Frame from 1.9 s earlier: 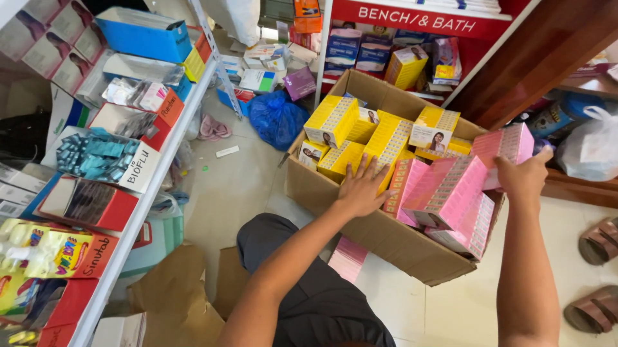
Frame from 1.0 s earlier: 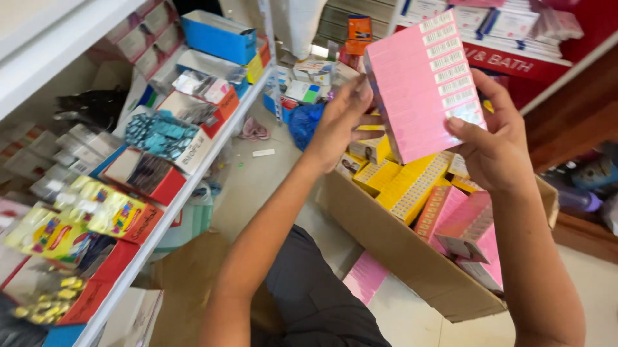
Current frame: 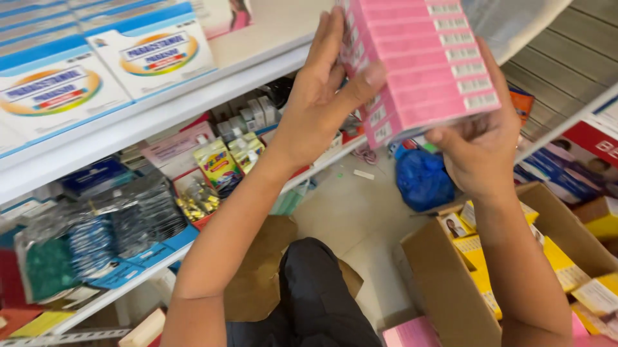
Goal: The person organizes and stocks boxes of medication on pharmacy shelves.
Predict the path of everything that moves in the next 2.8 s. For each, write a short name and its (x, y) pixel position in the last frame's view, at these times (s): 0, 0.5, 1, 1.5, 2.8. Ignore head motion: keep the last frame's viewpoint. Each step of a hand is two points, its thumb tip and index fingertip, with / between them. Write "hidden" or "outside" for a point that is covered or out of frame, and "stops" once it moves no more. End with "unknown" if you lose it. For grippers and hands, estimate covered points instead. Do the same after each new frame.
pink shrink-wrapped medicine pack: (420, 63) outside outside outside outside
left hand: (368, 71)/(335, 15) (267, 59)/outside outside outside outside
right hand: (425, 133)/(471, 42) outside outside outside outside

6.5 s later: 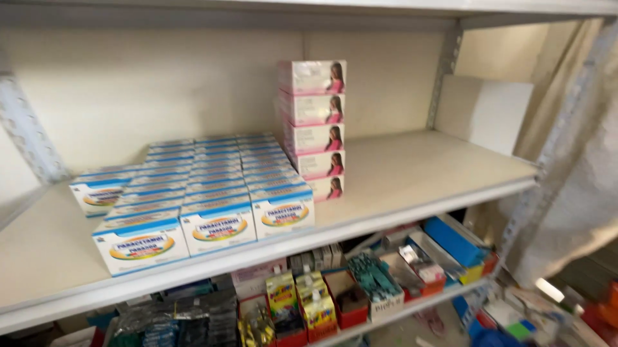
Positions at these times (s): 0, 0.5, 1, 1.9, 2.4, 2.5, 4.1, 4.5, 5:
pink shrink-wrapped medicine pack: hidden hidden hidden outside outside outside (330, 262) (334, 196) (306, 190)

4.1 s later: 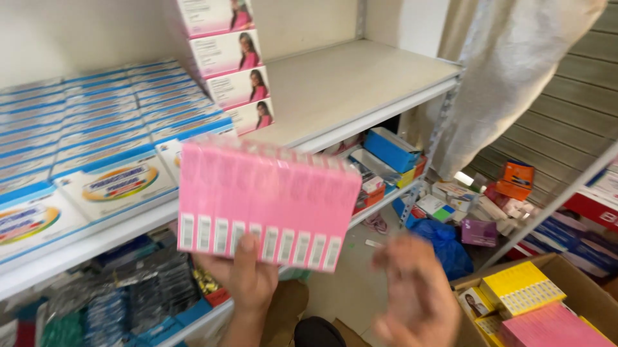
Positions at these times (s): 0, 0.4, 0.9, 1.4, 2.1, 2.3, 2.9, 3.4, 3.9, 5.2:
pink shrink-wrapped medicine pack: (266, 205) (256, 122) (210, 119) outside outside outside outside outside outside hidden
left hand: (245, 237)/(217, 209) (224, 166)/(178, 135) (168, 124)/(151, 91) (178, 53)/outside outside outside outside outside outside (131, 39)/outside
right hand: (390, 324)/(401, 270) (286, 191)/(309, 142) (265, 136)/(294, 107) (273, 25)/outside outside outside outside outside outside (309, 111)/(309, 67)

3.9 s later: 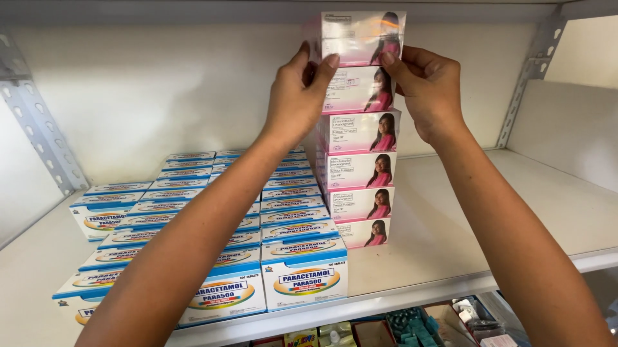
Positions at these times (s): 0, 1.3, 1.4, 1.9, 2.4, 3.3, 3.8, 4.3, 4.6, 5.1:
pink shrink-wrapped medicine pack: outside outside outside outside outside outside outside outside outside (539, 329)
left hand: (338, 58)/(319, 57) (326, 222)/(311, 149) (355, 313)/(338, 209) outside outside outside outside outside outside outside
right hand: (385, 55)/(384, 52) (482, 275)/(493, 221) outside/(543, 299) outside outside outside outside outside outside outside

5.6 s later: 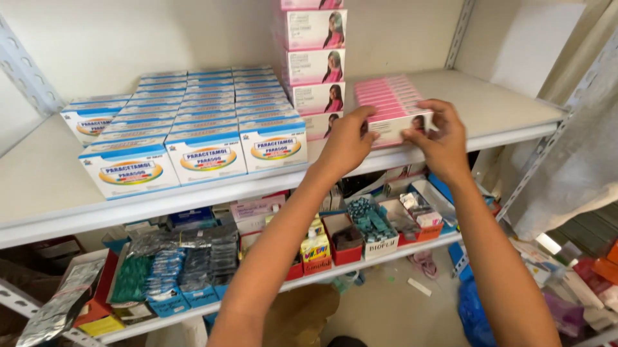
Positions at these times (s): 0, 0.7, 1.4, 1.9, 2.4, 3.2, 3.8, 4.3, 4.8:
pink shrink-wrapped medicine pack: (392, 111) (362, 104) (359, 93) (359, 98) (355, 98) (353, 101) (354, 100) stops
pink shrink-wrapped medicine pack: (321, 126) (321, 126) (321, 126) (321, 126) (301, 120) (296, 115) (291, 103) (293, 97) (323, 85)
pink shrink-wrapped medicine pack: (319, 98) (319, 98) (319, 98) (319, 98) (311, 89) (303, 89) (296, 84) (294, 78) (316, 68)
pink shrink-wrapped medicine pack: (317, 67) (317, 67) (317, 67) (317, 67) (308, 57) (298, 68) hidden hidden (307, 51)
left hand: (377, 137)/(376, 110) (374, 130)/(354, 119) (379, 122)/(358, 102) (377, 125)/(357, 108) (333, 126)/(326, 115) (321, 118)/(318, 111) (310, 110)/(307, 100) (308, 105)/(304, 94) (325, 96)/(326, 89)
right hand: (406, 131)/(424, 103) (374, 115)/(378, 99) (369, 109)/(369, 90) (367, 114)/(367, 87) (366, 116)/(368, 88) (374, 120)/(374, 91) (376, 119)/(376, 90) (381, 118)/(381, 89) (384, 113)/(384, 87)

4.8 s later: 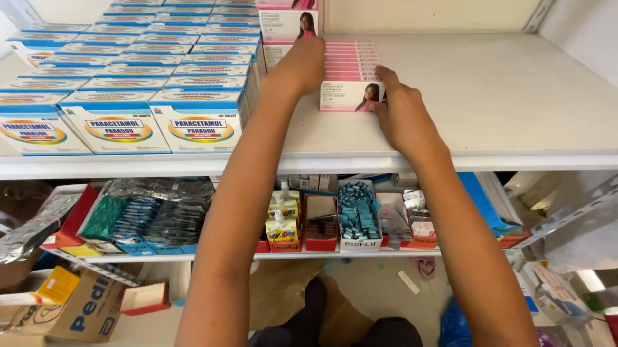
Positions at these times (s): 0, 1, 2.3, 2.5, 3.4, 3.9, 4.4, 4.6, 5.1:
pink shrink-wrapped medicine pack: (351, 77) (365, 47) (382, 47) stops
pink shrink-wrapped medicine pack: hidden hidden hidden outside outside outside outside outside (482, 193)
left hand: (312, 67)/(316, 56) (345, 46)/(345, 51) outside outside outside outside outside outside/(545, 308) (441, 262)/(430, 207)
right hand: (373, 106)/(380, 68) (386, 60)/(384, 56) outside outside outside outside outside outside/(555, 331) (497, 325)/(521, 227)

